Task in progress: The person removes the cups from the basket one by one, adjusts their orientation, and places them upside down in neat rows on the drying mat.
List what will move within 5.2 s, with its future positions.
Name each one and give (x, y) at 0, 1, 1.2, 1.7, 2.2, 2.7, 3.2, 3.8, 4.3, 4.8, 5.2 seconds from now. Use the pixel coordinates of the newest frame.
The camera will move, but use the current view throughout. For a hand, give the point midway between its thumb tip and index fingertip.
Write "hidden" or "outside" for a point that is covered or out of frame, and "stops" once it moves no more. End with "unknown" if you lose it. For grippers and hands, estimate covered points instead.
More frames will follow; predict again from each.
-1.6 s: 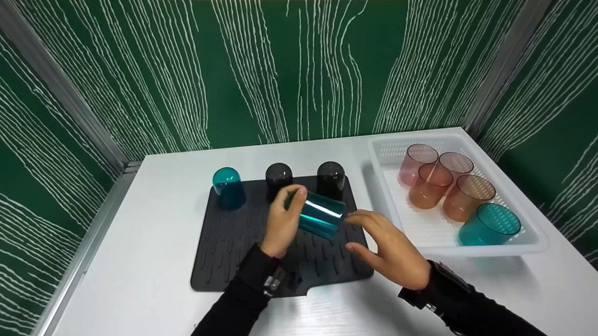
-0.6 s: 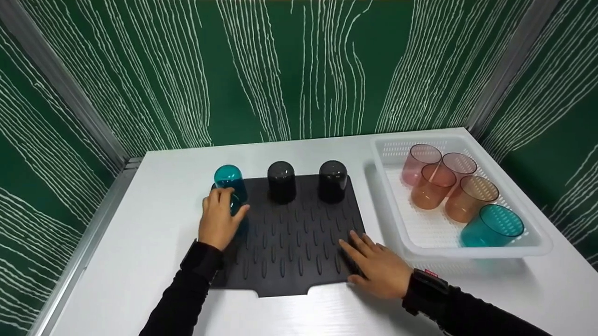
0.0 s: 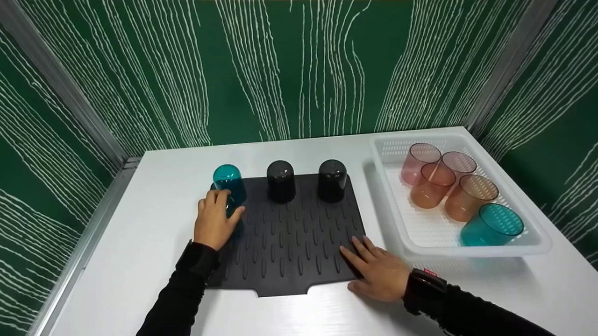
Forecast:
amber plastic cup: (433, 186) (433, 186) (433, 186) (433, 186) (433, 186) (432, 187) (432, 188) (430, 188) (420, 182) (403, 176) (378, 192)
left hand: (249, 197) (263, 186) (291, 191) (369, 223) (409, 239) (419, 241) (418, 235) (418, 237) (417, 235) (405, 218) (363, 194)
right hand: (356, 264) (353, 250) (361, 226) (399, 180) (430, 159) (434, 183) (441, 188) (442, 186) (434, 173) (424, 177) (393, 201)

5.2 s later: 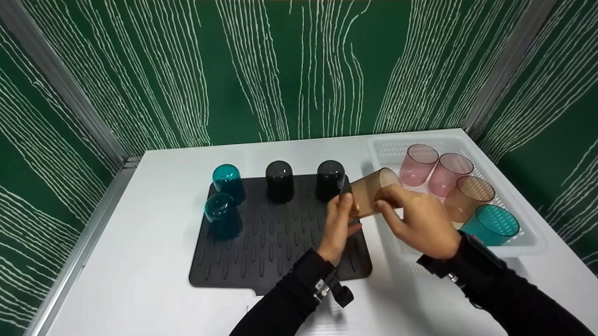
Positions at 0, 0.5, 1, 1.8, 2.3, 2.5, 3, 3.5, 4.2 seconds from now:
amber plastic cup: (374, 192) (349, 216) (342, 222) (315, 209) (288, 213) (285, 214) stops
left hand: (361, 194) (345, 199) (340, 202) (322, 186) (313, 193) stops
right hand: (390, 201) (368, 223) (359, 235) (351, 237) (353, 249) (354, 256) (354, 259) unknown

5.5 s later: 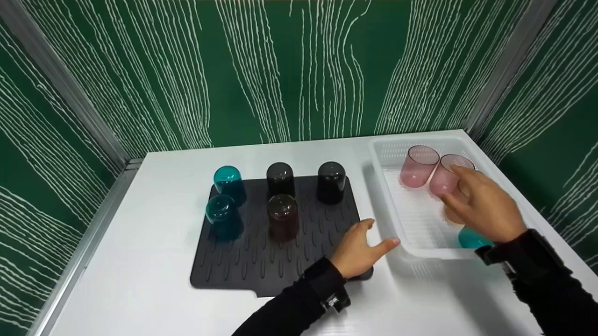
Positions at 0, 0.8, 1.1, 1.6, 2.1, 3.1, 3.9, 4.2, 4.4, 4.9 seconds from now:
teal plastic cup: (482, 232) (482, 232) (482, 232) (485, 230) (477, 227) (430, 193) (370, 221) (360, 224) (357, 220) (349, 211)
left hand: (396, 226) (414, 234) (413, 236) (413, 235) (414, 234) (394, 211) (368, 202) (360, 202) (359, 200) (360, 190)
right hand: (455, 179) (490, 199) (498, 207) (484, 227) (485, 224) (453, 201) (389, 235) (383, 240) (382, 240) (377, 246)

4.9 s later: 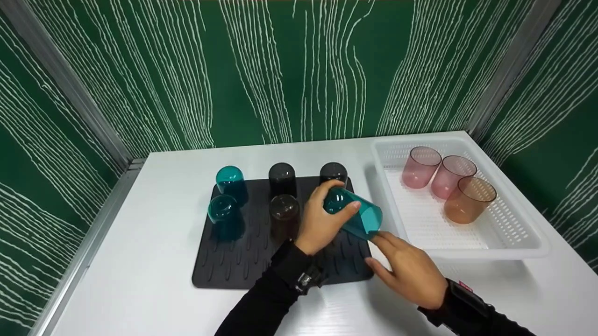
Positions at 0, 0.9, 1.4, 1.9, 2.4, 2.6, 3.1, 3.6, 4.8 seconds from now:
teal plastic cup: (352, 212) (344, 217) (338, 215) stops
left hand: (363, 191) (367, 204) (361, 201) (365, 200) (368, 196) (365, 193) (376, 195) (399, 210) (424, 227)
right hand: (379, 246) (365, 278) (364, 279) unknown

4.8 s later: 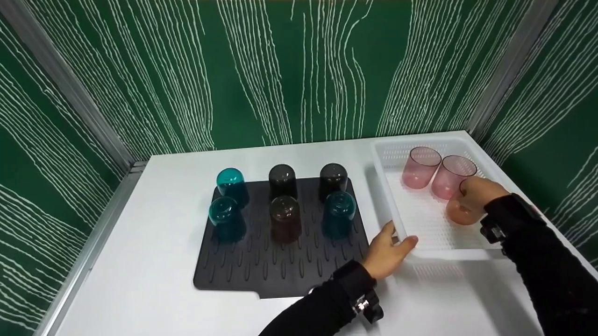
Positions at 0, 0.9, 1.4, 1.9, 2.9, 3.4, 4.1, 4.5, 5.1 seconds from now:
amber plastic cup: (469, 203) (445, 195) (423, 181) (377, 220) (334, 245) (284, 252) (229, 257) (218, 256) (216, 257)
left hand: (424, 227) (424, 227) (390, 208) (364, 203) (338, 224) (299, 231) (251, 239) (241, 236) (240, 234)
right hand: (473, 205) (455, 189) (442, 179) (391, 227) (358, 263) (355, 254) (356, 266) (356, 273) (356, 279)

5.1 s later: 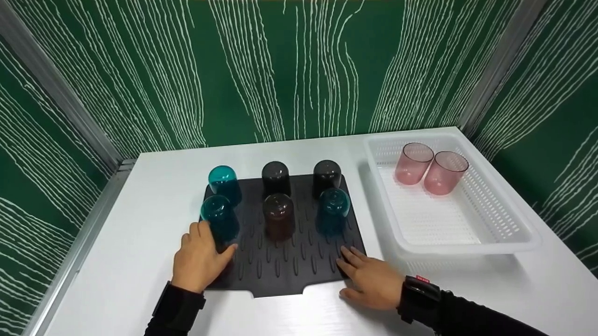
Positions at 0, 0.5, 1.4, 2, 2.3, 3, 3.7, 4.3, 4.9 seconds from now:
pink plastic cup: (413, 163) (413, 163) (413, 163) (413, 163) (411, 164) (414, 167) (411, 175) (417, 159) (404, 180)
left hand: (233, 232) (253, 215) (372, 224) (411, 227) (409, 219) (417, 221) (420, 224) (419, 222) (409, 220)
right hand: (351, 275) (349, 270) (395, 180) (419, 145) (418, 155) (420, 171) (423, 177) (432, 163) (429, 190)

